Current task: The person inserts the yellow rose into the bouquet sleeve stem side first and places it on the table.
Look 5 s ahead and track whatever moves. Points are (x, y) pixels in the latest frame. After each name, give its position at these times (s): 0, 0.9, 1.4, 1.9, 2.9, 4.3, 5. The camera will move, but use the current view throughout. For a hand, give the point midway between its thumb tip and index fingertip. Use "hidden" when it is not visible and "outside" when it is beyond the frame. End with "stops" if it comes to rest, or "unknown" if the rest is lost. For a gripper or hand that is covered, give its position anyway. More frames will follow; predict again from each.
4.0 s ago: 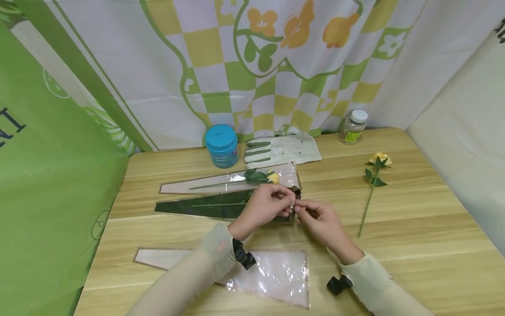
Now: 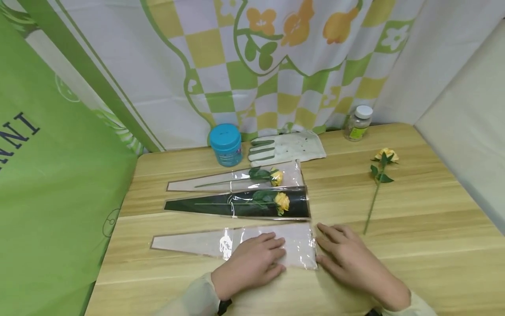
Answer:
pale pink bouquet sleeve: (243, 245) (235, 246) (230, 247) (226, 251) (226, 250) (232, 248) (235, 247)
yellow rose with stem: (377, 184) (377, 184) (377, 184) (377, 184) (370, 183) (355, 204) (338, 217)
left hand: (288, 259) (291, 233) (285, 233) (284, 233) (284, 232) (292, 229) (296, 228)
right hand: (317, 245) (299, 241) (295, 239) (390, 172) (374, 172) (371, 203) (351, 214)

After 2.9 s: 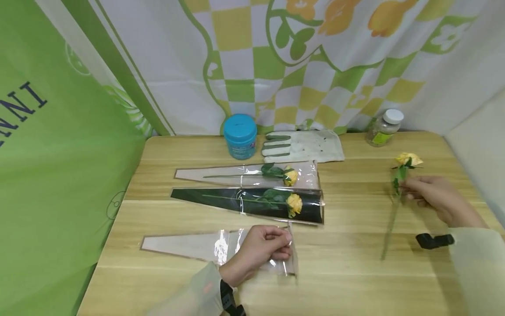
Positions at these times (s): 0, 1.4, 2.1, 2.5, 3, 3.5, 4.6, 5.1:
pale pink bouquet sleeve: (230, 248) (238, 246) (241, 245) (244, 246) (246, 244) (246, 242) (247, 237) (243, 233)
yellow rose with stem: (397, 197) (382, 222) (361, 233) (347, 235) (331, 239) (320, 241) (306, 241) (296, 238)
left hand: (295, 237) (304, 235) (308, 234) (313, 236) (315, 234) (317, 234) (316, 231) (312, 230)
right hand: (398, 183) (397, 219) (371, 228) (360, 230) (352, 233) (341, 236) stops

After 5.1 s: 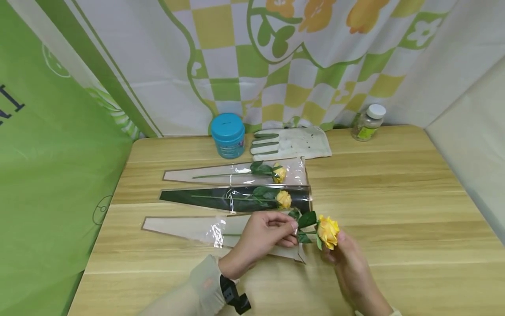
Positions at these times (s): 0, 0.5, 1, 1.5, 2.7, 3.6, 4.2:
yellow rose with stem: (284, 233) (282, 233) (275, 234) (267, 236) (253, 229) (242, 232) (246, 242)
right hand: (331, 231) (334, 228) (332, 232) (322, 231) (301, 234) (297, 240) (314, 235)

